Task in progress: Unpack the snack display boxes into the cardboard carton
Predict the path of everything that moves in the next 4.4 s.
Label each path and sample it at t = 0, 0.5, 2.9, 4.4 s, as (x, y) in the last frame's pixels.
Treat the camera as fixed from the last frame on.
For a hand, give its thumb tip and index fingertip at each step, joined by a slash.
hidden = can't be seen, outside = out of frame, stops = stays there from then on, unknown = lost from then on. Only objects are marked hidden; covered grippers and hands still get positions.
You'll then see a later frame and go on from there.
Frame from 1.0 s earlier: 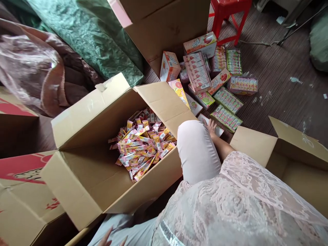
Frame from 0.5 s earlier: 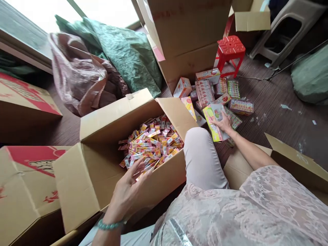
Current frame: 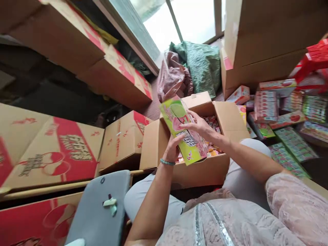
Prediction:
green snack display box: (184, 130) (187, 147) (186, 125) (175, 138)
left hand: (185, 134)/(184, 121) (185, 149)/(186, 139) (171, 128)/(173, 125) (166, 141)/(161, 133)

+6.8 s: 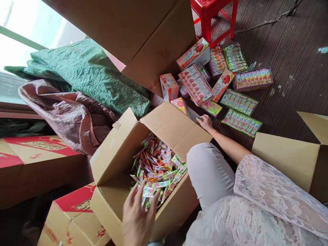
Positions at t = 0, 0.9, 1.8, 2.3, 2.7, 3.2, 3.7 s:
yellow and pink snack display box: (179, 106) (187, 115) (213, 129) (231, 118) (135, 132) outside (121, 230)
open cardboard carton of snack packets: (149, 174) (145, 173) (141, 174) (135, 195) (129, 222) stops
left hand: (156, 191)/(148, 177) (188, 140)/(183, 130) (187, 138)/(182, 128) unknown
right hand: (198, 119)/(198, 118) (173, 108)/(176, 108) (227, 137)/(221, 122) (242, 125)/(242, 108) (152, 148)/(152, 112) (91, 215)/(102, 204) (127, 225)/(117, 216)

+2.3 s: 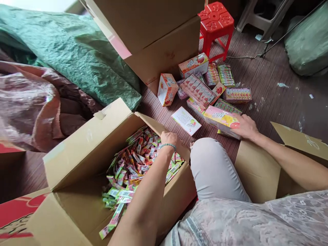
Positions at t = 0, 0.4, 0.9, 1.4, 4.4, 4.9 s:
yellow and pink snack display box: (223, 121) (156, 110) (69, 228) (118, 213) outside hidden
open cardboard carton of snack packets: (125, 192) (122, 217) stops
right hand: (231, 128)/(231, 114) (175, 127)/(171, 99) (77, 209)/(85, 200) (112, 227)/(99, 218) (98, 168)/(116, 176) (114, 152)/(131, 150)

